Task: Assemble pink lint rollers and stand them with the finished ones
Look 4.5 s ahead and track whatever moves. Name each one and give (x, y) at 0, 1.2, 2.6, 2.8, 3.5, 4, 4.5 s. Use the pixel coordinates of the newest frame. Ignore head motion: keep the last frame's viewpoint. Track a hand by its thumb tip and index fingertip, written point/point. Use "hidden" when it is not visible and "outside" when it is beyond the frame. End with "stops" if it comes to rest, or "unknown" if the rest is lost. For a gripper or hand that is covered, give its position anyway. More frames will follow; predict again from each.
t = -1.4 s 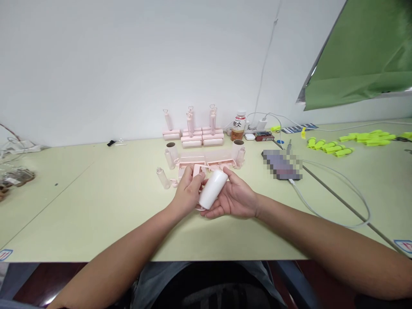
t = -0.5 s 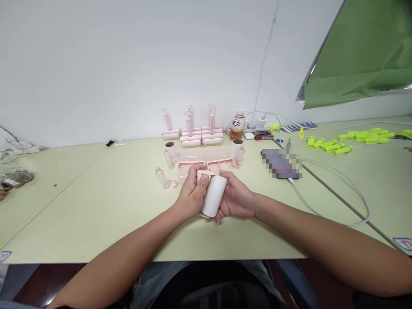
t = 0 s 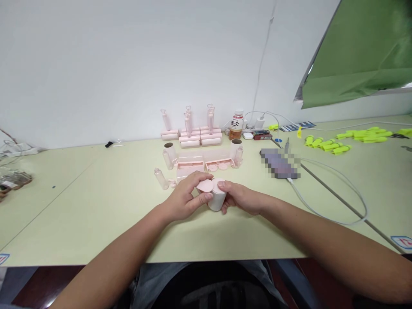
white lint roll: (217, 197) (218, 199) (219, 206) (220, 207) (219, 200) (219, 192) (217, 190)
pink roller housing: (206, 188) (205, 190) (209, 198) (208, 199) (209, 194) stops
left hand: (210, 196)/(214, 179) (210, 196)/(213, 184) (215, 205)/(221, 188) (214, 205)/(224, 186) (213, 197)/(217, 184) (217, 202)/(223, 179) (217, 197)/(220, 176)
right hand: (216, 182)/(210, 198) (215, 185)/(211, 203) (215, 187)/(210, 205) (215, 184)/(210, 206) (213, 181)/(210, 198) (209, 191)/(211, 196) (210, 184)/(208, 192)

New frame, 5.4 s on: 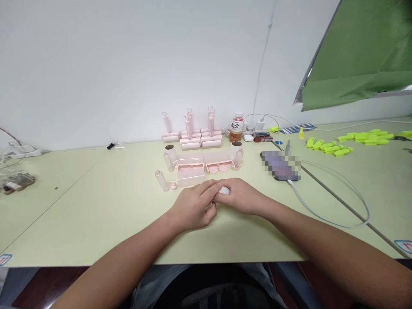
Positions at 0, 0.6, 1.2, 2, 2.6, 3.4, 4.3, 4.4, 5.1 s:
white lint roll: (223, 191) (224, 192) (224, 193) (217, 197) (215, 193) (224, 173) (225, 181) (225, 182) (222, 187)
pink roller housing: hidden hidden hidden (215, 204) (214, 203) (216, 179) (216, 186) (216, 186) (213, 190)
clear pink handle tube: (162, 181) (162, 181) (162, 181) (162, 181) (162, 181) (162, 179) (201, 189) (201, 189) (198, 192)
left hand: (211, 204)/(224, 185) (210, 206)/(225, 186) (209, 206)/(228, 188) (219, 202)/(212, 188) (215, 195)/(206, 186) (166, 178)/(164, 177) (203, 196)/(202, 193) stops
right hand: (212, 196)/(213, 199) (215, 197)/(217, 200) (216, 200)/(222, 202) (211, 190)/(224, 204) (211, 188)/(213, 196) (220, 178)/(218, 169) (219, 188)/(215, 175) (219, 189)/(215, 175) (214, 195)/(211, 179)

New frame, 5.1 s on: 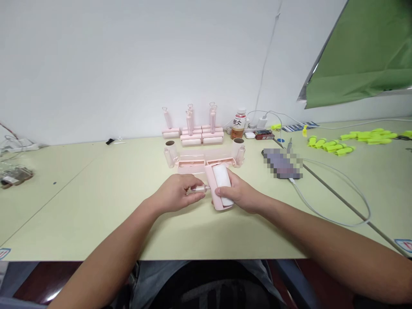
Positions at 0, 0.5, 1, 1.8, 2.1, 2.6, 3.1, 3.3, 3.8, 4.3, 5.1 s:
white lint roll: (223, 184) (223, 186) (220, 187) (241, 158) (249, 158) (274, 166) (274, 165) (276, 166) (277, 168) (235, 150) (204, 172)
pink roller housing: (214, 187) (213, 189) (212, 190) (237, 171) (243, 166) (259, 170) (261, 171) (262, 172) (263, 174) (231, 160) (211, 179)
clear pink handle tube: (198, 189) (198, 191) (198, 191) (215, 186) (218, 180) (229, 174) (230, 178) (232, 180) (233, 182) (236, 190) (226, 194)
pink cap with hanging loop: hidden hidden hidden (174, 179) (178, 182) (204, 178) (209, 186) (210, 187) (212, 188) (238, 205) (244, 216)
clear pink roller cover: (191, 170) (191, 170) (191, 170) (191, 170) (191, 170) (191, 170) (191, 170) (191, 170) (191, 170) (194, 173) (193, 159)
left hand: (203, 193)/(204, 191) (202, 196)/(203, 192) (204, 196)/(202, 196) (178, 179)/(175, 176) (181, 180)/(175, 184) (208, 179)/(207, 179) (211, 184)/(206, 196) (213, 188)/(206, 199) (213, 189)/(208, 200) (191, 182)/(193, 166) (189, 168)/(190, 159)
right hand: (215, 192)/(212, 175) (213, 193)/(211, 178) (210, 194)/(210, 179) (225, 178)/(215, 174) (227, 176)/(223, 172) (228, 172)/(227, 169) (228, 177)/(225, 174) (228, 178)/(229, 179) (226, 180)/(227, 182) (226, 169)/(231, 181) (212, 191)/(212, 189)

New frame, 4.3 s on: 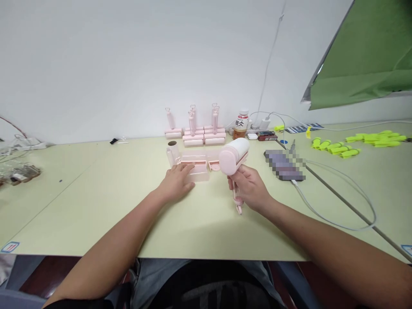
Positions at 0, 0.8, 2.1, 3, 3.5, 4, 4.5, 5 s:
white lint roll: (236, 151) (205, 173) (210, 164) (214, 160) (216, 159) (217, 158) (219, 157) (223, 154)
pink roller housing: (232, 160) (212, 179) (214, 172) (217, 169) (219, 167) (220, 166) (222, 166) (224, 162)
clear pink handle tube: (237, 191) (227, 195) (227, 194) (228, 191) (229, 190) (230, 189) (230, 188) (229, 185)
pink cap with hanging loop: (239, 206) (244, 217) (240, 214) (238, 213) (238, 211) (238, 211) (238, 210) (235, 209)
clear pink roller cover: (196, 173) (194, 160) (209, 163) (214, 158) (216, 157) (217, 156) (219, 155) (223, 153)
left hand: (192, 183)/(195, 166) (191, 168)/(192, 160) (203, 179)/(196, 159) (206, 185)/(197, 157) (205, 185)/(197, 158) (205, 186)/(199, 160) (205, 186)/(200, 161) (202, 183)/(200, 172)
right hand: (227, 170)/(232, 182) (213, 191)/(213, 190) (213, 179)/(215, 184) (217, 175)/(216, 178) (218, 173)/(216, 177) (219, 172)/(217, 177) (220, 172)/(219, 176) (222, 169)/(220, 174)

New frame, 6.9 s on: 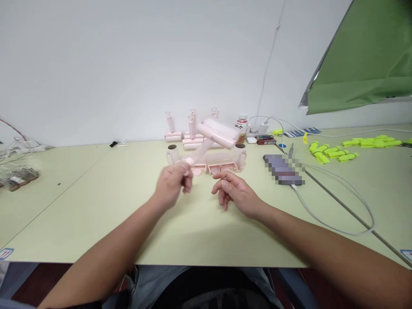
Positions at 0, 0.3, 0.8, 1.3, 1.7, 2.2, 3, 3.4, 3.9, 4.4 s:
white lint roll: (221, 130) (174, 116) hidden hidden hidden hidden hidden hidden hidden hidden
pink roller housing: (216, 136) (173, 120) (172, 139) stops
clear pink handle tube: (201, 151) (159, 120) (165, 130) (169, 126) stops
pink cap with hanging loop: (188, 163) (147, 122) (159, 123) (168, 114) stops
clear pink roller cover: (221, 128) (175, 115) hidden hidden hidden hidden hidden hidden hidden hidden
white lint roll: (239, 154) (239, 154) (239, 154) (239, 154) (239, 154) (239, 154) (245, 146) (241, 128) (202, 181) (204, 185)
round pink end cap: (216, 171) (216, 171) (216, 171) (216, 171) (216, 171) (216, 171) (216, 171) (214, 170) (217, 177) (220, 183)
left hand: (188, 164)/(190, 178) (147, 124)/(148, 126) (162, 124)/(160, 124) (166, 115)/(169, 120) (173, 130)/(172, 133) (176, 131)/(175, 131) (233, 149)/(235, 148) (216, 132)/(211, 134) (205, 180)/(199, 169) (211, 189)/(205, 172)
right hand: (220, 181)/(214, 179) (215, 185)/(212, 183) (214, 187)/(212, 186) (214, 189)/(212, 190) (214, 191)/(212, 191) (212, 194)/(211, 193) (210, 197)/(209, 196) (217, 184)/(212, 174) (220, 191)/(216, 185) (218, 186)/(215, 181)

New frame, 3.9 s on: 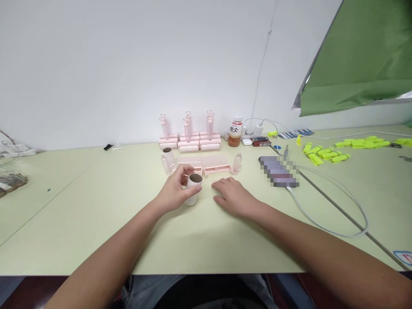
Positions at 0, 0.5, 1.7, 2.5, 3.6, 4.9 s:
white lint roll: (193, 189) (199, 190) (202, 196) (201, 197) (203, 201) (198, 181)
round pink end cap: hidden hidden hidden hidden (224, 183) (213, 181)
left hand: (200, 185)/(194, 173) (207, 193)/(200, 177) (213, 202)/(211, 190) (214, 202)/(212, 188) (204, 186)/(187, 188) (184, 167)/(191, 174)
right hand: (216, 196)/(212, 189) (214, 190)/(211, 184) (211, 192)/(215, 190) (210, 193)/(212, 190) (223, 186)/(219, 180) (214, 187)/(219, 191)

